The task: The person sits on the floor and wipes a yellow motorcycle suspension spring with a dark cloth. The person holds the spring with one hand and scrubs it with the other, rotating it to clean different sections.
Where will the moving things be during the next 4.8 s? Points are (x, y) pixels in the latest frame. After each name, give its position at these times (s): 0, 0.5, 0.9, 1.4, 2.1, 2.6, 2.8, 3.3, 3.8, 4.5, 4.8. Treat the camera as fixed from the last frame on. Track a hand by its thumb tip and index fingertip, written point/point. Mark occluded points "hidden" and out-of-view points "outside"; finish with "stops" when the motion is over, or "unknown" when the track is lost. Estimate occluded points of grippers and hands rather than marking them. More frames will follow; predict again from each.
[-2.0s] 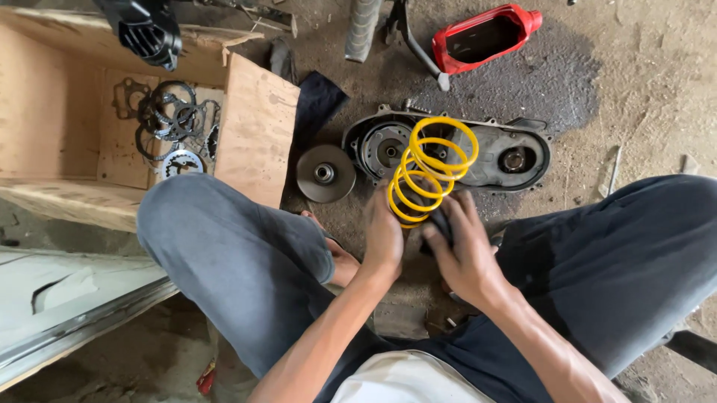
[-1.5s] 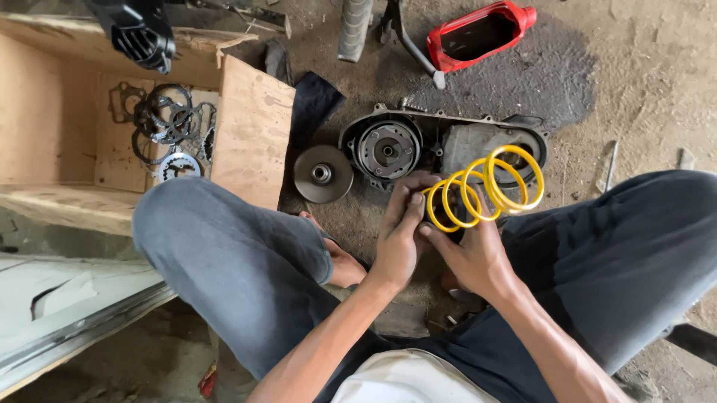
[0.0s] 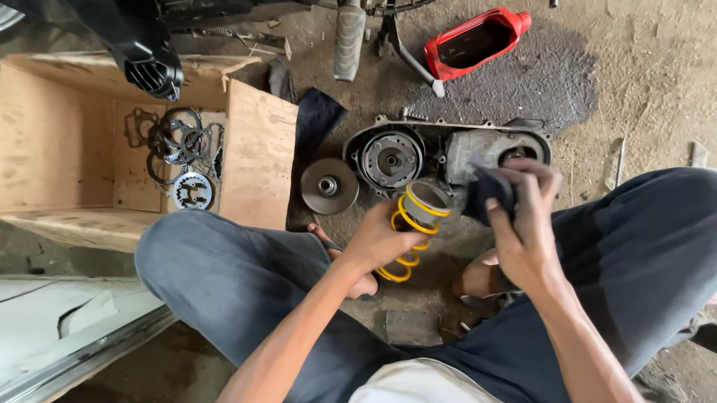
yellow coil spring with metal collar: (410, 229) (420, 246) (419, 247) (417, 236) (422, 241) (417, 243) (419, 244) (425, 239) (438, 238) (428, 228) (426, 231)
dark wiping cloth: (488, 194) (472, 219) (466, 243) (468, 201) (462, 205) (473, 210) (470, 215) (478, 230) (484, 231) (475, 222) (474, 213)
left hand: (426, 239)/(422, 224) (453, 243)/(441, 228) (456, 248)/(443, 211) (442, 226)/(415, 179) (422, 242)/(426, 197) (417, 238)/(430, 189) (411, 235)/(430, 184) (432, 252)/(432, 188) (435, 215)/(449, 210) (454, 237)/(429, 198) (459, 232)/(437, 198)
right hand: (490, 203)/(498, 179) (458, 228)/(453, 228) (468, 208)/(450, 205) (475, 217)/(474, 208) (449, 215)/(455, 212) (465, 217)/(476, 201) (456, 224)/(468, 214) (446, 225)/(445, 218) (465, 217)/(476, 183) (457, 220)/(464, 223) (457, 225)/(457, 226)

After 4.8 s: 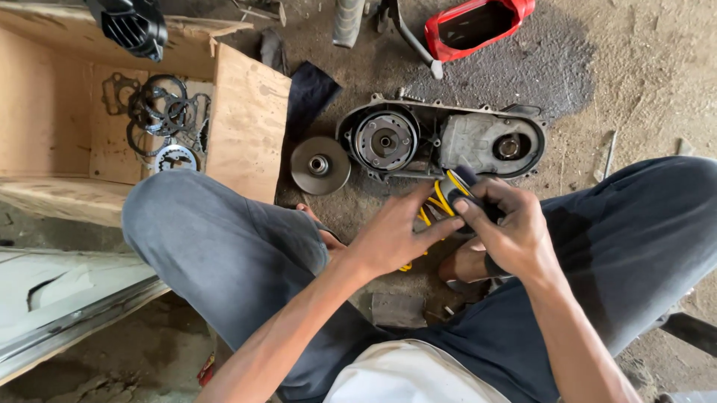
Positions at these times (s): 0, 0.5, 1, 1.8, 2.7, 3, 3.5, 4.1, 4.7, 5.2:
yellow coil spring with metal collar: (429, 217) (417, 215) (425, 211) (425, 209) (423, 225) (428, 222) (430, 217) (432, 227) (428, 229) (424, 240)
dark wiping cloth: (477, 201) (478, 229) (482, 228) (481, 224) (485, 238) (488, 235) (487, 229) stops
left hand: (466, 218)/(441, 184) (443, 239)/(438, 187) (448, 233)/(436, 171) (449, 223)/(435, 171) (443, 244)/(450, 213) (464, 250)/(443, 178) (464, 253)/(428, 183) (470, 241)/(443, 200) (460, 255)/(447, 199) (438, 210)/(460, 216)
right hand: (460, 212)/(460, 214) (460, 222)/(459, 217) (457, 216)/(463, 210) (463, 203)/(462, 202) (476, 221)/(479, 210) (466, 214)/(466, 193) (468, 212)/(474, 210) (468, 208)/(468, 210) (474, 209)/(473, 213) (477, 221)/(469, 194)

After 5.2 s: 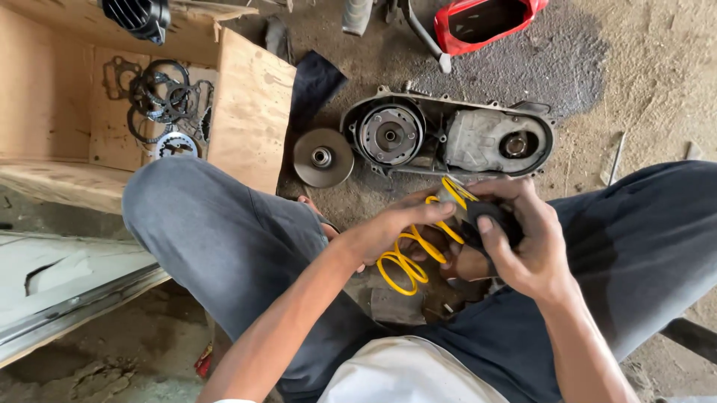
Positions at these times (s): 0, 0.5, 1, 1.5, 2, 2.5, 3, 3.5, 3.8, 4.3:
yellow coil spring with metal collar: (428, 235) (432, 229) (434, 224) (435, 222) (432, 225) (418, 216) (428, 226) (427, 234) (425, 231) (431, 224)
dark wiping cloth: (491, 225) (493, 239) (494, 228) (486, 227) (490, 218) (501, 222) (493, 221) (497, 230) (492, 229) (502, 214)
left hand: (443, 206)/(465, 212) (449, 212)/(458, 184) (465, 231)/(454, 184) (467, 213)/(457, 180) (444, 200)/(456, 171) (421, 181)/(445, 165) (431, 190)/(442, 163) (447, 209)/(453, 191) (454, 217)/(441, 184) (460, 209)/(447, 175)
right hand: (482, 218)/(475, 190) (485, 213)/(478, 205) (475, 205)/(475, 211) (480, 205)/(493, 169) (481, 202)/(492, 192) (521, 191)/(540, 180) (485, 207)/(496, 193) (490, 214)/(505, 211) (486, 214)/(501, 206) (491, 203)/(512, 193)

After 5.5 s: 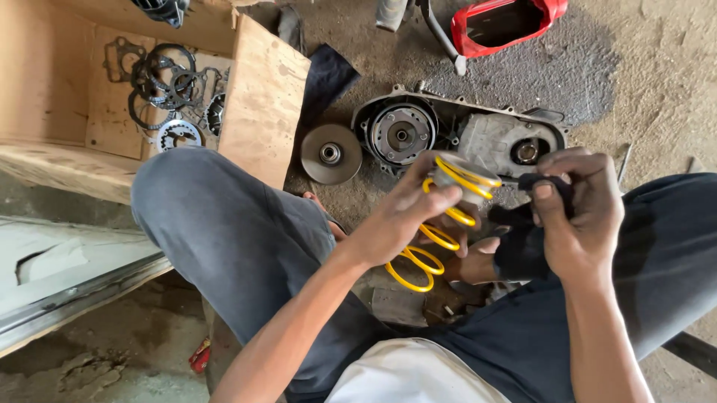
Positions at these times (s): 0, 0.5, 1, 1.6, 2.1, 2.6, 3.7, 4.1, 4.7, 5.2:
yellow coil spring with metal collar: (438, 221) (432, 213) (427, 218) (437, 214) (402, 188) (426, 203) (415, 198) (413, 198) (416, 201) (412, 205)
dark wiping cloth: (529, 224) (512, 209) (503, 203) (511, 210) (504, 215) (502, 203) (488, 228) (483, 222) (494, 218) (483, 222)
left hand: (451, 198)/(468, 167) (449, 189)/(463, 144) (432, 184)/(457, 161) (465, 225)/(463, 165) (446, 193)/(408, 128) (461, 220)/(463, 168) (442, 217)/(447, 164) (441, 220)/(441, 164) (447, 215)/(441, 165) (439, 219)/(446, 170)
right hand: (538, 184)/(556, 173) (481, 188)/(493, 183) (479, 193)/(488, 188) (475, 204)/(484, 191) (520, 169)/(529, 160) (477, 207)/(474, 195) (457, 217)/(473, 214) (455, 215)/(473, 210) (493, 191)/(498, 180) (466, 207)/(482, 206)

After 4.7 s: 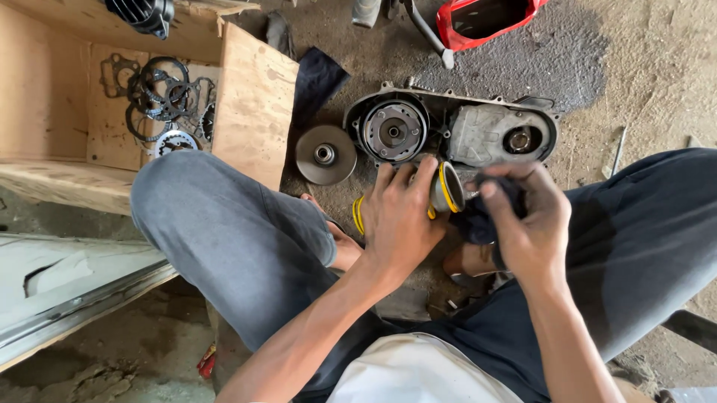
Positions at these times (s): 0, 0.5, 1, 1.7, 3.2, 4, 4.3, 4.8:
yellow coil spring with metal collar: (409, 200) (406, 204) (408, 203) (411, 202) (429, 221) (425, 211) stops
dark wiping cloth: (485, 213) (476, 217) (475, 213) (472, 222) (490, 238) (489, 234) (491, 233) (493, 228)
left hand: (441, 212)/(432, 163) (434, 217)/(436, 167) (433, 211)/(442, 167) (438, 215)/(438, 164) (458, 208)/(449, 181) (454, 224)/(437, 177) (460, 226)/(438, 197) (461, 229)/(432, 194)
right hand: (482, 185)/(487, 175) (458, 203)/(473, 202) (460, 199)/(477, 195) (462, 201)/(470, 194) (499, 219)/(505, 214) (471, 219)/(486, 215) (480, 220)/(490, 208) (478, 216)/(492, 207)

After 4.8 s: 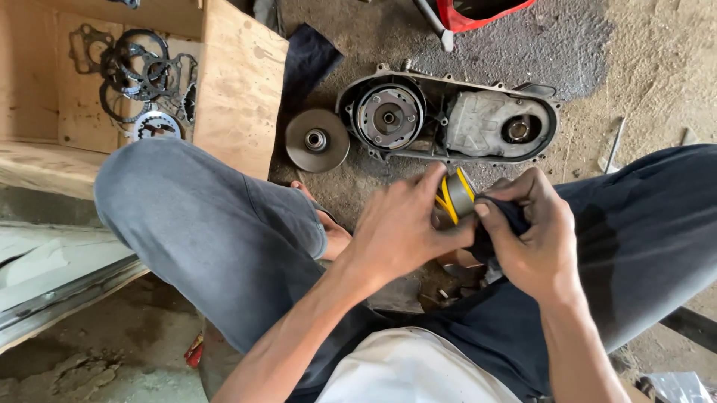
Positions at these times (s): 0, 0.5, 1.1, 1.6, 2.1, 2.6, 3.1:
yellow coil spring with metal collar: (431, 205) (439, 233) (448, 209) (429, 203) (427, 225) (435, 211) (442, 232)
dark wiping cloth: (500, 226) (514, 246) (509, 232) (499, 224) (496, 244) (492, 230) (503, 234)
left hand: (467, 227)/(438, 189) (472, 225)/(471, 198) (486, 231)/(460, 183) (462, 221)/(466, 178) (495, 253)/(467, 189) (455, 243)/(449, 172) (473, 235)/(482, 211)
right hand: (484, 213)/(499, 204) (506, 233)/(524, 223) (504, 219)/(513, 205) (490, 193)/(498, 186) (497, 220)/(513, 215) (478, 211)/(496, 208) (503, 210)/(513, 181)

